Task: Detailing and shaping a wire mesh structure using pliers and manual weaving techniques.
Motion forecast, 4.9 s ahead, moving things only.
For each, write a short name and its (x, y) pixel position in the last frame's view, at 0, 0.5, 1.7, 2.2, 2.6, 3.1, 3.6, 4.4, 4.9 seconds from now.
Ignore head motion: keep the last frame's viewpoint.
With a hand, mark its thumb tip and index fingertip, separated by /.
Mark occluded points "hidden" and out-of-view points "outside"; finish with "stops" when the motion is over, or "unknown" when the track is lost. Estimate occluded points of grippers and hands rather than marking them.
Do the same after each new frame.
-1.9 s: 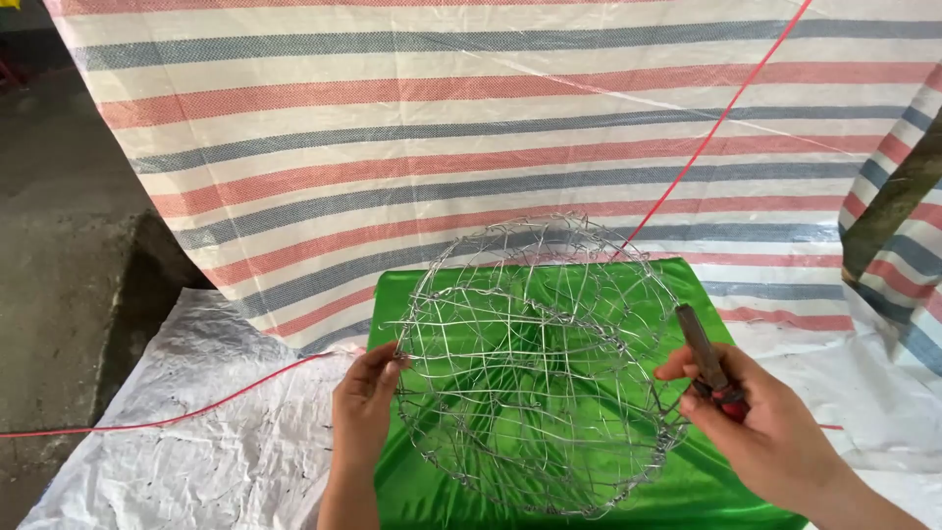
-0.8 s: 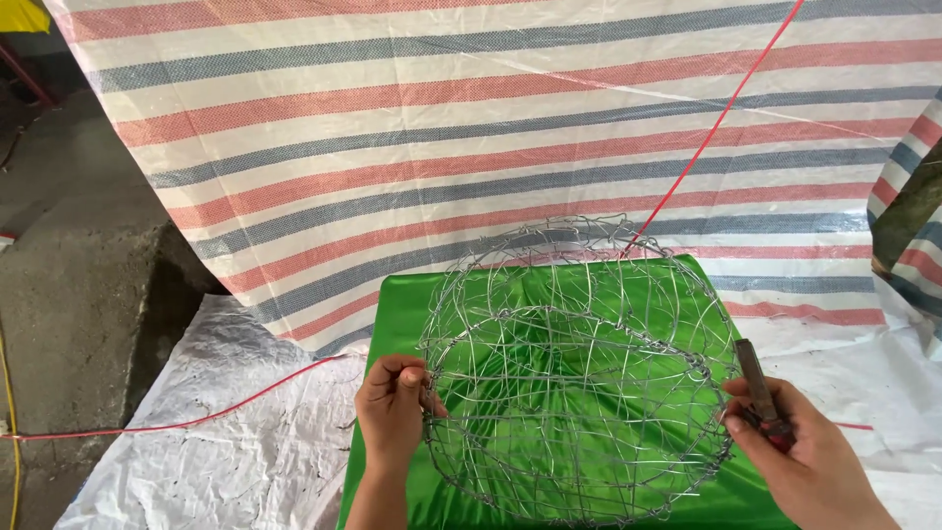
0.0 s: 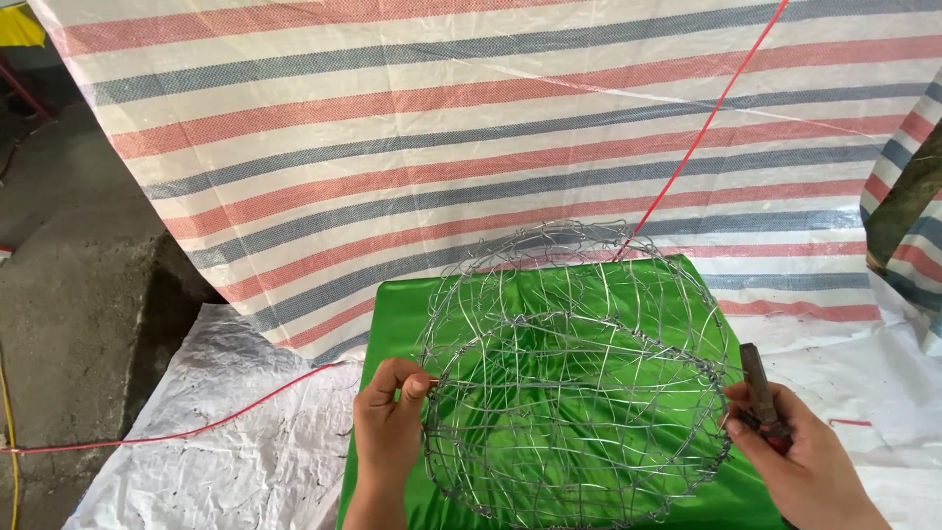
left hand: (423, 376)/(429, 386) (460, 405)/(443, 397) (427, 400)/(434, 391) (439, 379)/(451, 354) (437, 403)/(459, 371) (446, 381)/(448, 370) (431, 382)/(454, 364) (441, 387)/(454, 383) (449, 368)/(463, 361)
right hand: (731, 424)/(724, 401) (737, 421)/(734, 397) (731, 419)/(730, 395) (730, 414)/(731, 397) (732, 408)/(734, 387) (733, 405)/(733, 384) (730, 404)/(730, 384) (725, 408)/(721, 385) (725, 406)/(722, 385)

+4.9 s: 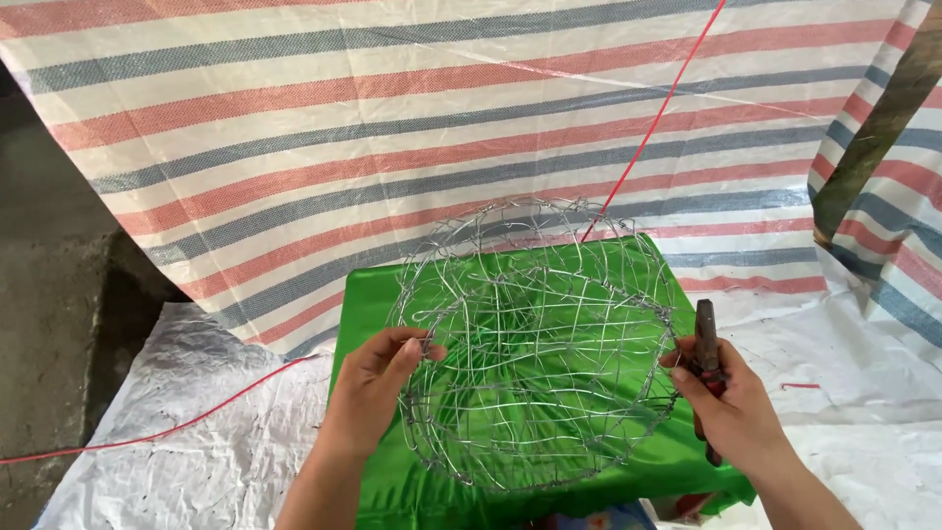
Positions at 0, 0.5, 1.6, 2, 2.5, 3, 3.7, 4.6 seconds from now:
round silver wire mesh basket: (536, 346) (523, 317) (417, 300) (440, 296) (489, 304) (501, 298) (506, 300) (513, 303)
pliers with red and black handles: (709, 371) (691, 382) (546, 456) (649, 392) (603, 279) (616, 283) (680, 330) (703, 449)
left hand: (416, 346)/(431, 339) (408, 287)/(425, 299) (459, 248)/(429, 247) (506, 265)/(487, 248) (573, 323)/(545, 291) (569, 324)/(568, 312) (565, 319)/(574, 332) (542, 337)/(555, 341)
right hand: (679, 370)/(677, 351) (655, 375)/(666, 353) (525, 474)/(514, 438) (615, 400)/(603, 392) (570, 291)/(564, 274) (577, 294)/(582, 281) (638, 340)/(625, 302) (680, 479)/(655, 452)

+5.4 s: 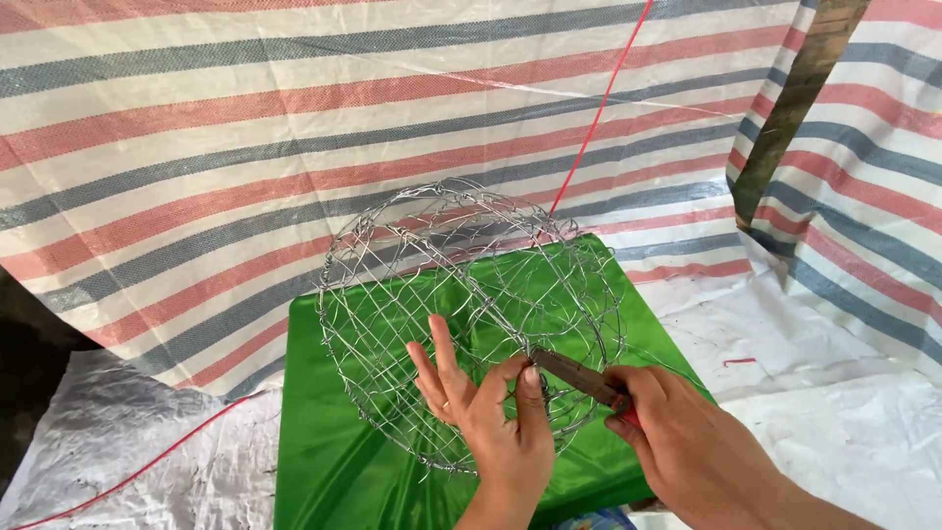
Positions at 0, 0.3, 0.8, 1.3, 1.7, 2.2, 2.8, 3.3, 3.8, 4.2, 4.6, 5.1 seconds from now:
pliers with red and black handles: (611, 396) (609, 416) (617, 425) (611, 433) (648, 425) (640, 386) (621, 391) (618, 398) (656, 428) (636, 395) (623, 392) (619, 393)
left hand: (529, 367)/(539, 365) (530, 373)/(543, 375) (532, 376)/(537, 375) (522, 403)/(523, 408) (523, 395)/(528, 398) (542, 389)/(545, 393) (536, 394)/(540, 396) (534, 394)/(535, 396) (536, 394)/(538, 393) (544, 395)/(548, 389) (550, 397)/(548, 390) (556, 403)/(552, 397)
right hand: (613, 422)/(610, 381) (598, 448)/(602, 410) (614, 452)/(631, 490) (645, 440)/(630, 493) (659, 460)/(628, 458) (665, 430)/(636, 354) (650, 411)/(627, 357) (652, 414)/(623, 370) (676, 470)/(641, 425) (655, 437)/(632, 367) (653, 434)/(623, 364) (658, 419)/(628, 366)

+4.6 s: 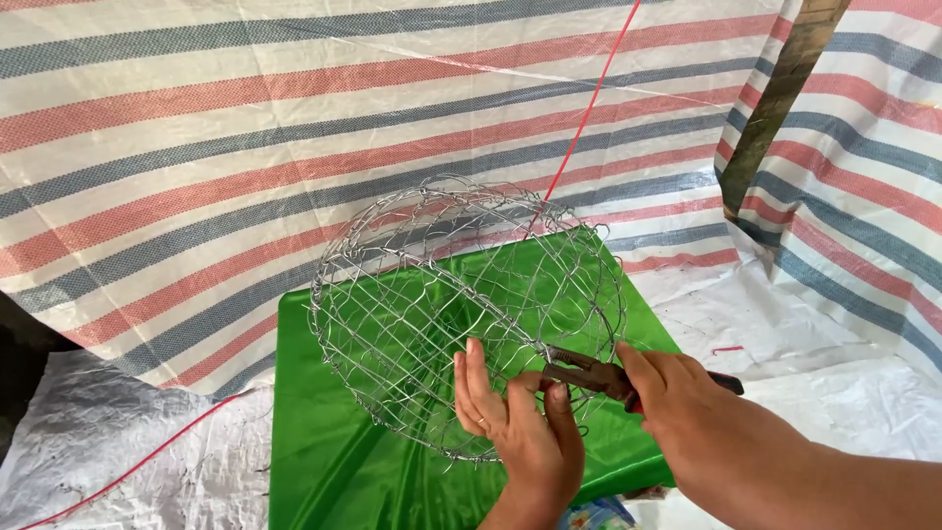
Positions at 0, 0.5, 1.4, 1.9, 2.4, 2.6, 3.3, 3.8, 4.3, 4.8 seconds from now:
pliers with red and black handles: (621, 383) (618, 384) (621, 392) (667, 401) (625, 492) (571, 469) (560, 451) (549, 457) (546, 473) (545, 474)
left hand: (550, 390)/(548, 382) (556, 395)/(551, 389) (559, 399)/(547, 389) (554, 403)/(552, 387) (530, 390)/(532, 387) (522, 392)/(527, 389) (503, 396)/(511, 408) (518, 420)/(509, 412) (521, 432)/(504, 419) (524, 420)/(504, 422)
right hand: (652, 424)/(621, 355) (656, 409)/(626, 357) (653, 409)/(638, 386) (684, 440)/(664, 431) outside/(589, 515) (592, 527)/(541, 492) (586, 501)/(522, 477) (584, 518)/(515, 481) (583, 525)/(523, 492) (570, 512)/(517, 498)

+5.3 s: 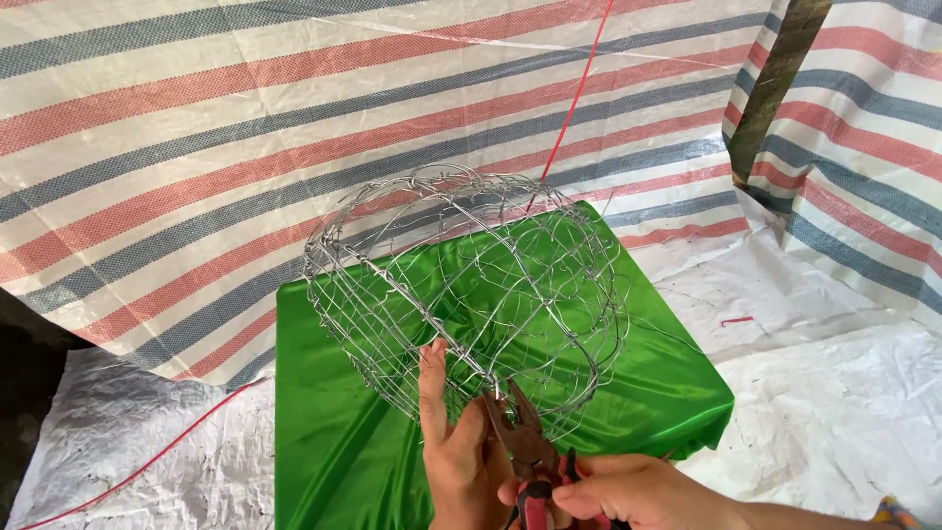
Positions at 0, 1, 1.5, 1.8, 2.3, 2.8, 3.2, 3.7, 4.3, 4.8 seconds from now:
round silver wire mesh basket: (467, 302) (477, 302) (480, 303) (482, 305) (491, 309) (483, 309) (491, 309) (486, 304) stops
pliers with red and black handles: (534, 464) (536, 473) (531, 475) (527, 481) (517, 494) (519, 492) (519, 489) (634, 434) (603, 387) (608, 382)
left hand: (481, 406)/(497, 421) (483, 408)/(491, 421) (474, 407)/(491, 427) (483, 406)/(490, 429) (480, 410)/(483, 423) (468, 413)/(476, 421) (466, 414)/(475, 419) (461, 408)/(468, 375) (506, 377)/(512, 367) (541, 372)/(543, 360)
right hand: (558, 488)/(510, 491) (561, 494)/(515, 501) (558, 504)/(513, 500) (549, 509)/(505, 508) (530, 514)/(491, 515) (533, 509)/(490, 519) (534, 507)/(500, 522) (641, 479)/(587, 442) (580, 426)/(553, 385) (579, 398)/(567, 361)

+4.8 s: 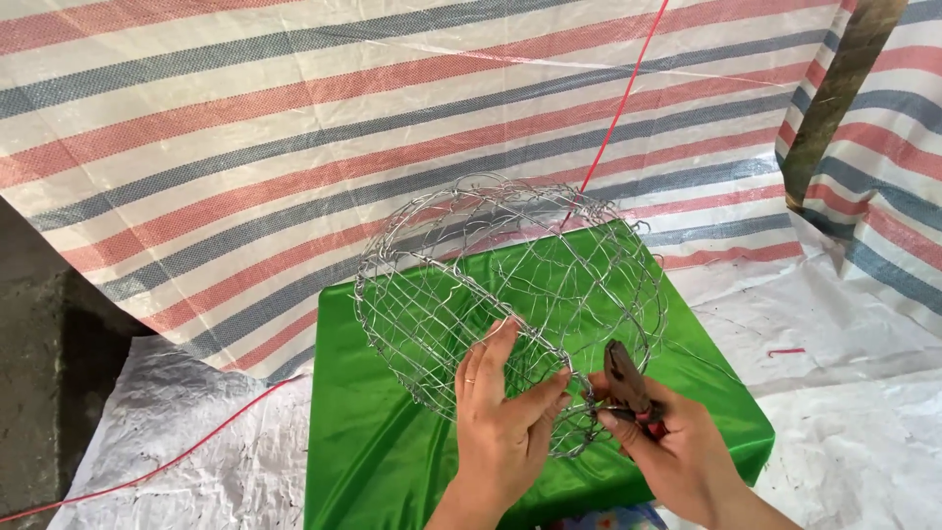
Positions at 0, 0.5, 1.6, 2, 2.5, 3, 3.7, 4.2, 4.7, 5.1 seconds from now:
round silver wire mesh basket: (509, 314) (508, 294) (524, 259) (490, 236) (459, 280) (445, 285) stops
pliers with red and black handles: (634, 405) (647, 342) (681, 256) (711, 251) (629, 263) (669, 284) (633, 404) (606, 428) (593, 428) (593, 428)
left hand: (565, 389)/(567, 377) (428, 413)/(415, 397) (452, 367)/(424, 334) (424, 378)/(385, 345) (402, 398)/(366, 371) (401, 404)/(364, 381) (397, 399)/(359, 375) (402, 398)/(362, 375) stops
right hand: (603, 419)/(593, 380) (623, 364)/(612, 337) (660, 270)/(651, 254) (679, 270)/(674, 247) (607, 281)/(597, 265) (652, 292)/(653, 263) (619, 413)/(618, 380) (592, 452)/(590, 398) (591, 245)/(589, 234) (585, 231)/(579, 235)

